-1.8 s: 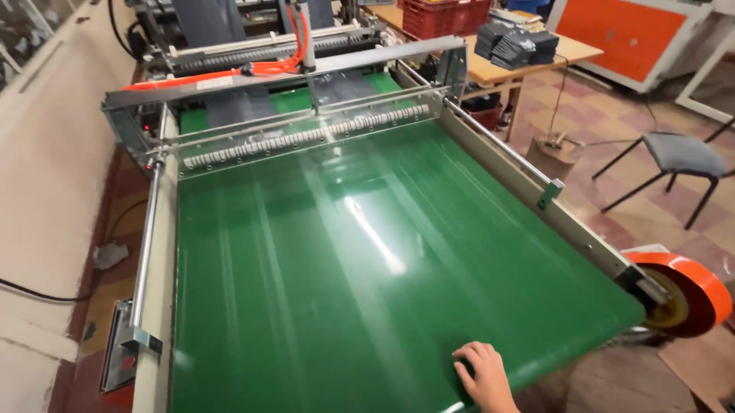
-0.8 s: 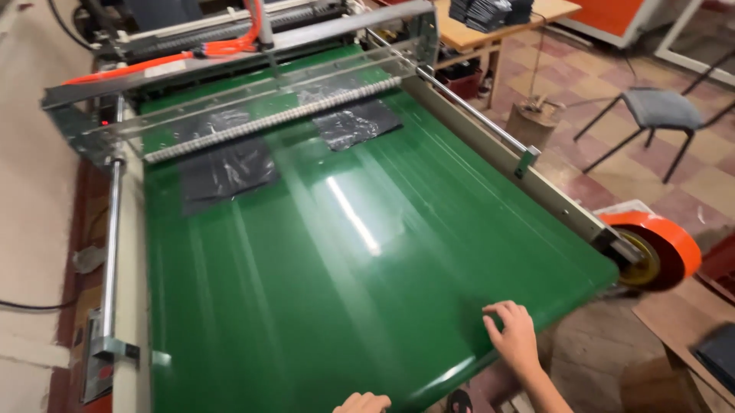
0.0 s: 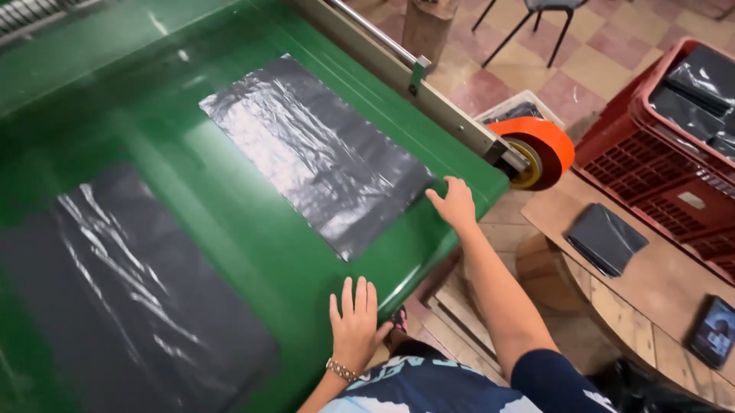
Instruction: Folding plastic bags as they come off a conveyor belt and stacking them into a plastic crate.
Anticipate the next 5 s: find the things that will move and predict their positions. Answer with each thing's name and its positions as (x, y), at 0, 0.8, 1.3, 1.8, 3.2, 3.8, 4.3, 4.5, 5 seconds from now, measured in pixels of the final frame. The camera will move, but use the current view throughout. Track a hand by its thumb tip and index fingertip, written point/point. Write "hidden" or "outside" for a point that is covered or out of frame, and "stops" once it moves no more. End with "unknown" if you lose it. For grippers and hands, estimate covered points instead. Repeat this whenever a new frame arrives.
dark gray plastic bag: (316, 155) (357, 201) (338, 189) (336, 192) (340, 195) (361, 186) (375, 179) (369, 182) (369, 182)
dark gray plastic bag: (126, 298) (126, 298) (126, 298) (126, 298) (126, 298) (126, 298) (126, 298) (126, 298) (143, 369)
left hand: (390, 324)/(370, 284) (391, 297)/(384, 296) (262, 164)/(256, 169) (297, 166)/(283, 170) (339, 242)/(301, 210) (340, 178)/(350, 205) (349, 174)/(340, 180) (348, 198)/(325, 202) (196, 411)/(167, 408)
right hand: (428, 191)/(447, 178) (472, 206)/(468, 186) (345, 95)/(352, 119) (335, 140)/(334, 128) (357, 174)/(357, 136) (384, 223)/(382, 226) (403, 191)/(403, 196) (406, 205)/(405, 196) outside

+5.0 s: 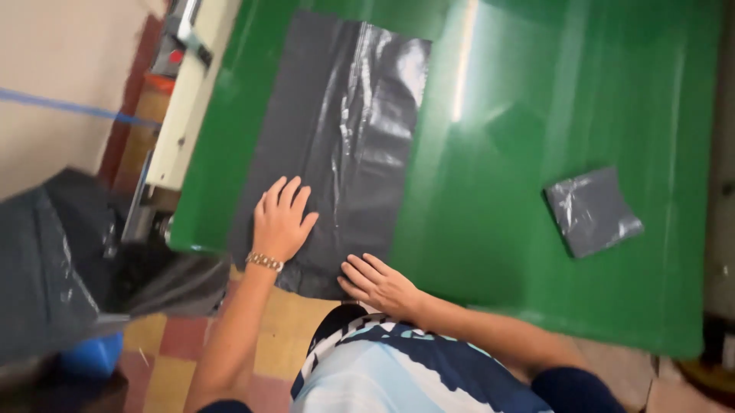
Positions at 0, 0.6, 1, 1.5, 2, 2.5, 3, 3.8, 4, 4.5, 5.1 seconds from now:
dark gray plastic bag: (335, 155) (330, 117) (351, 106) (349, 99) (332, 123) (336, 121) (330, 120) (347, 145) (347, 179) (376, 162) (592, 217)
left hand: (316, 211)/(306, 188) (229, 41)/(286, 78) (301, 58)/(291, 60) (314, 50)/(330, 82) (282, 97)/(266, 80) (333, 128)/(334, 91) (281, 144)/(274, 140) (305, 195)/(303, 192) (332, 151)/(338, 172) (361, 143)/(345, 131) (590, 194)/(578, 177)
right hand: (356, 288)/(339, 280) (400, 109)/(403, 102) (419, 42)/(423, 53) (405, 62)/(409, 49) (386, 167)/(381, 153) (332, 120)/(337, 85) (351, 145)/(354, 109) (311, 194)/(307, 178) (341, 226)/(331, 213) (390, 175)/(385, 175) (608, 238)/(653, 230)

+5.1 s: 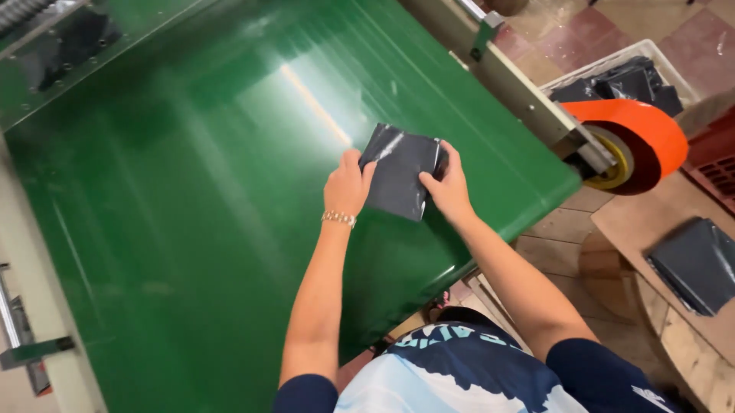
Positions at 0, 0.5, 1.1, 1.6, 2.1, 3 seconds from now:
dark gray plastic bag: (400, 171) (403, 169) (588, 210) (690, 271) (702, 257) (702, 257)
left hand: (375, 164)/(358, 161) (383, 154)/(368, 149) (581, 183)/(587, 156) (665, 258)/(648, 253) (655, 255)/(643, 250) (560, 292)/(558, 291)
right hand: (423, 174)/(443, 139) (421, 172)/(438, 134) (641, 211)/(680, 201) (732, 276)/(732, 279) (689, 236)/(724, 215) (671, 216)/(697, 195)

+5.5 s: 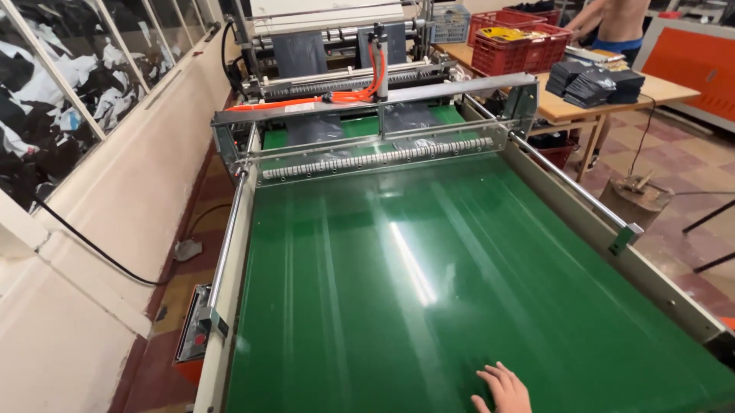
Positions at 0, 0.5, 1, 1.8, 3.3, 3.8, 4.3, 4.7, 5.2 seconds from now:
dark gray plastic bag: (315, 133) (315, 133) (315, 133) (346, 357) (338, 317) (336, 322) (330, 330) (343, 332) (369, 344)
right hand: (472, 394)/(479, 370) (464, 404)/(469, 389) outside/(447, 402) outside (371, 290)/(369, 280) (358, 341)/(357, 319) (356, 326)/(368, 290) (329, 398)/(318, 361) (388, 353)/(383, 355)

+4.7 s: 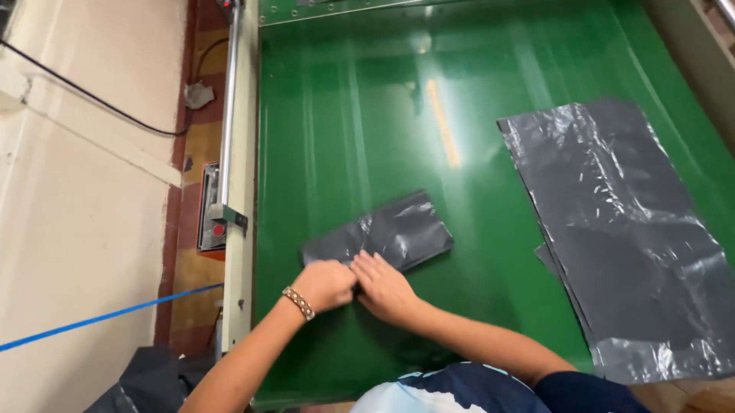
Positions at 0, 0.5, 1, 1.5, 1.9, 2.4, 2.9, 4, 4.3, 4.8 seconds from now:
dark gray plastic bag: (379, 239) (405, 246) (382, 262) stops
dark gray plastic bag: (618, 239) (618, 239) (606, 235) (593, 229) (604, 229) (613, 231) (619, 241) (628, 239) (614, 240) (599, 236)
left hand: (351, 290)/(343, 285) (379, 235)/(371, 241) (382, 251)/(370, 237) (575, 395)/(628, 360) (655, 354)/(648, 344) (690, 286)/(676, 264) outside/(728, 232) outside outside (714, 318)/(705, 265)
right hand: (361, 299)/(350, 265) (425, 256)/(420, 255) (674, 338)/(678, 330) (731, 340)/outside outside (700, 364)/(711, 335) (678, 337)/(681, 341) (694, 282)/(699, 290) (719, 377)/(728, 380) outside/(733, 354)

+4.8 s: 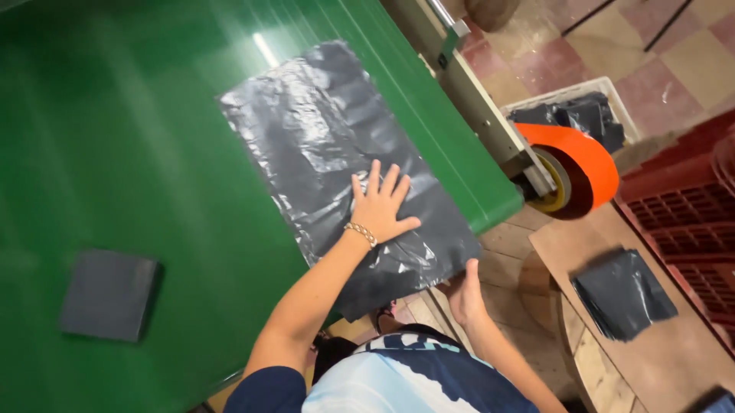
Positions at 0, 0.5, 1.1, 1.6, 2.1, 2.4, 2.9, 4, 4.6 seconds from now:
dark gray plastic bag: (350, 178) (348, 180) (310, 126) (324, 121) (317, 125) (322, 141) (328, 140) (290, 172) (120, 285)
left hand: (418, 224)/(406, 180) (417, 225)/(405, 177) (262, 128)/(251, 129) (259, 116)/(249, 115) (228, 111)/(286, 122) (251, 142)/(262, 148) (307, 195)/(301, 197) (246, 188)/(239, 182) (95, 274)/(70, 275)
right hand: (473, 253)/(452, 244) (437, 256)/(436, 244) (318, 53)/(313, 62) (327, 77)/(328, 44) (335, 70)/(333, 60) (381, 126)/(373, 129) (337, 194)/(309, 160) (304, 172)/(308, 154) (124, 285)/(141, 270)

